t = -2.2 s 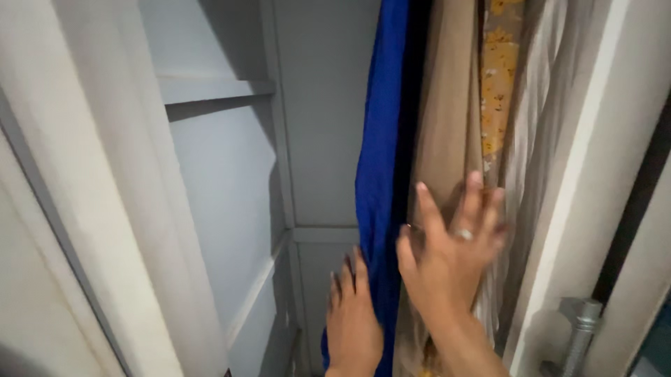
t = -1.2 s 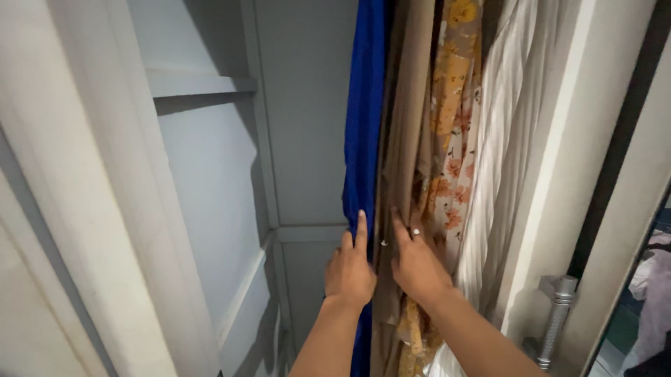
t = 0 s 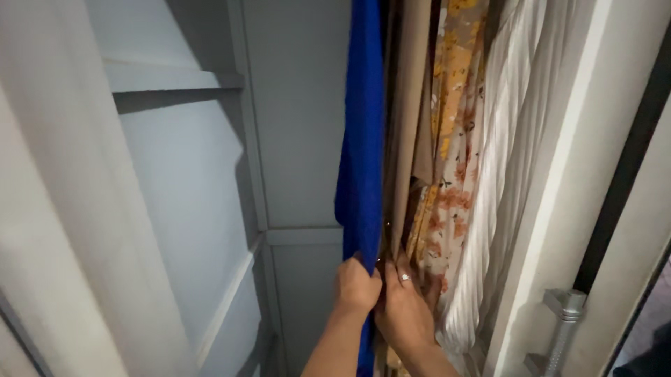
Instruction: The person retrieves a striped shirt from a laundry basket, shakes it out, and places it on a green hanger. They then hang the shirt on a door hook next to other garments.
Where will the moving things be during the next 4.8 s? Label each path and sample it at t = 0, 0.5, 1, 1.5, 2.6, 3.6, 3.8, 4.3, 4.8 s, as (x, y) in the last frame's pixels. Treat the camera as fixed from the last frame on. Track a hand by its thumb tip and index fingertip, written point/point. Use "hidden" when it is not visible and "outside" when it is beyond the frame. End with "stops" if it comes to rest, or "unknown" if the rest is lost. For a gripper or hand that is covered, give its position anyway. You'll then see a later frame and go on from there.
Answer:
blue dress: (361, 173) (353, 179) (318, 196) (375, 175) (354, 206) (373, 210) (373, 210) (373, 210) hidden
beige garment: (406, 162) (395, 170) (414, 197) (425, 171) (408, 199) (408, 201) (408, 201) hidden hidden
left hand: (375, 270)/(367, 259) (368, 270)/(358, 264) (299, 286)/(283, 282) (386, 310)/(376, 289) outside/(305, 351) outside outside outside unknown
right hand: (384, 299)/(391, 256) (374, 302)/(376, 257) (423, 301)/(438, 260) (392, 316)/(394, 289) outside/(364, 369) (289, 374)/(294, 353) outside outside outside

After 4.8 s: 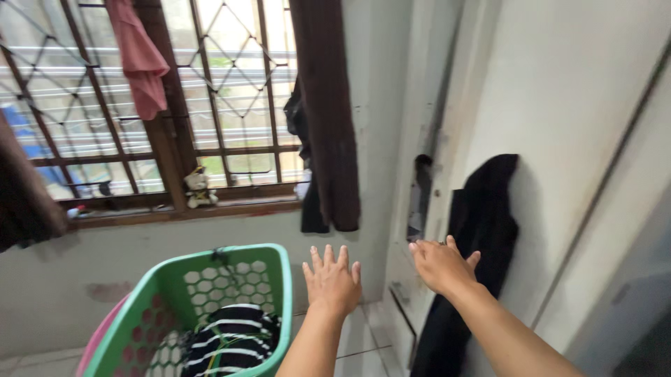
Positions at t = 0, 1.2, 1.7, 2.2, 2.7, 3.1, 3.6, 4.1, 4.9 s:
left hand: (356, 266)/(341, 247) (201, 270)/(187, 257) (173, 273)/(159, 260) (158, 278)/(146, 266) (172, 285)/(161, 275) (184, 299)/(173, 289) (198, 321)/(187, 313) (208, 333)/(199, 324) (215, 342)/(208, 333)
right hand: (414, 246)/(419, 243) (257, 238)/(264, 238) (224, 240)/(233, 236) (200, 250)/(210, 246) (207, 259)/(215, 258) (214, 274)/(221, 272) (226, 295)/(235, 291) (228, 311)/(235, 308) (236, 327)/(244, 324)

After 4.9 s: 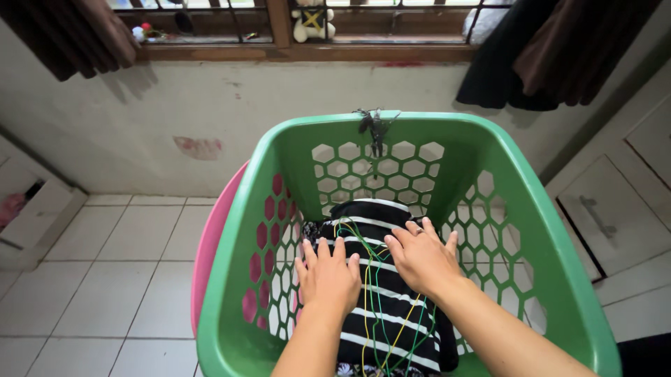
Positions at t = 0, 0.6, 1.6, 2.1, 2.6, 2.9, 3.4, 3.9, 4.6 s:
green and yellow wire hangers: (390, 309) (390, 309) (390, 309) (390, 309) (390, 309) (390, 309) (366, 296) (375, 294) (456, 284)
left hand: (354, 256)/(336, 238) (356, 248)/(340, 229) (347, 268)/(330, 263) (343, 314)/(338, 293) (340, 257)/(333, 243) (332, 256)/(332, 225) (338, 250)/(335, 216) (329, 247)/(334, 202) (332, 255)/(337, 224)
right hand: (390, 240)/(395, 234) (391, 236)/(394, 230) (379, 251)/(385, 233) (362, 254)/(365, 232) (364, 227)/(369, 217) (352, 230)/(356, 219) (343, 241)/(341, 228) (375, 241)/(376, 228) (460, 234)/(460, 232)

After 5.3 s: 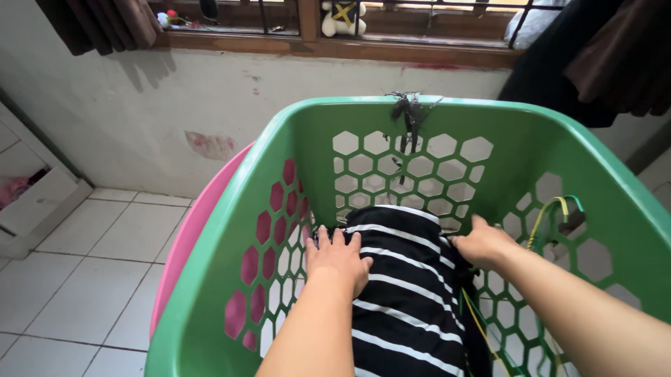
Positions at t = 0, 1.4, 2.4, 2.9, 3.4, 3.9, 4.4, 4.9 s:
black and white striped shirt: (401, 293) (401, 293) (401, 293) (401, 293) (401, 293) (401, 293) (401, 293) (373, 255)
left hand: (368, 258)/(354, 231) (374, 257)/(357, 232) (371, 257)/(353, 234) (371, 258)/(355, 235) (374, 259)/(356, 236) (377, 257)/(358, 235) (381, 260)/(360, 239) (379, 267)/(359, 245)
right hand: (457, 241)/(477, 216) (447, 288)/(434, 250) (438, 324)/(435, 310) (444, 331)/(428, 322) (444, 337)/(435, 341) (424, 327)/(430, 311) (441, 330)/(436, 300) (445, 319)/(444, 311)

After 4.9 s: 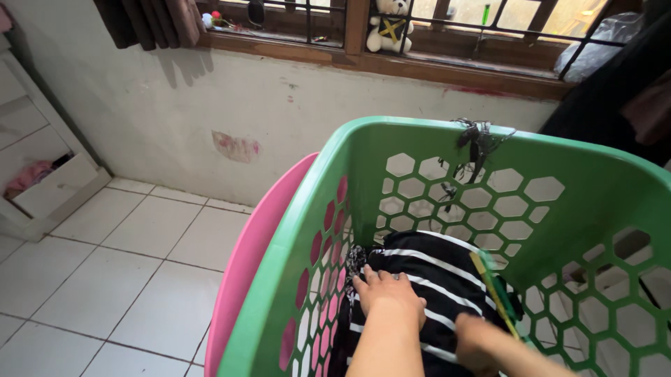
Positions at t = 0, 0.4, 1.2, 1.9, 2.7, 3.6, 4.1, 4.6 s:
black and white striped shirt: (435, 298) (456, 306) outside hidden hidden hidden hidden hidden
left hand: (420, 302)/(397, 273) (410, 313)/(397, 274) (427, 260)/(443, 201) (501, 244)/(519, 165) unknown
right hand: (479, 362)/(476, 353) (506, 304)/(507, 308) (580, 202)/(560, 207) outside unknown

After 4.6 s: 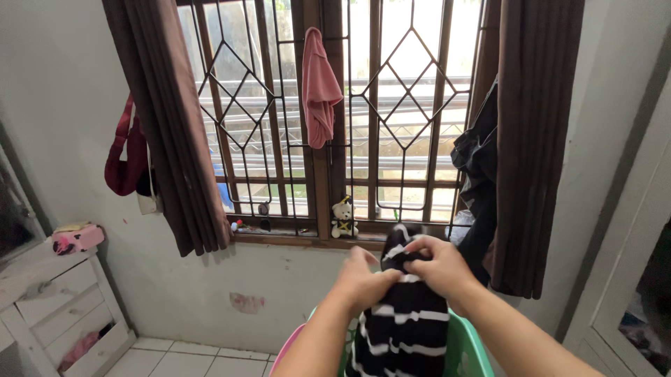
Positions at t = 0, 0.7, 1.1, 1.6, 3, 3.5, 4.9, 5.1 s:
black and white striped shirt: (402, 319) (397, 337) (396, 334) (397, 331) (400, 317) (398, 330) (440, 285) (471, 281)
left hand: (394, 283)/(372, 265) (390, 264)/(401, 254) (401, 280)/(401, 259) (352, 303)/(347, 290) (306, 260)/(300, 250) (412, 255)/(411, 237) (423, 218)/(418, 180) (423, 206)/(427, 179)
right hand: (406, 267)/(403, 256) (402, 301)/(393, 251) (418, 301)/(415, 283) (456, 275)/(444, 275) (504, 229)/(490, 228) (420, 217)/(416, 216) (457, 248)/(456, 238) (500, 242)/(495, 240)

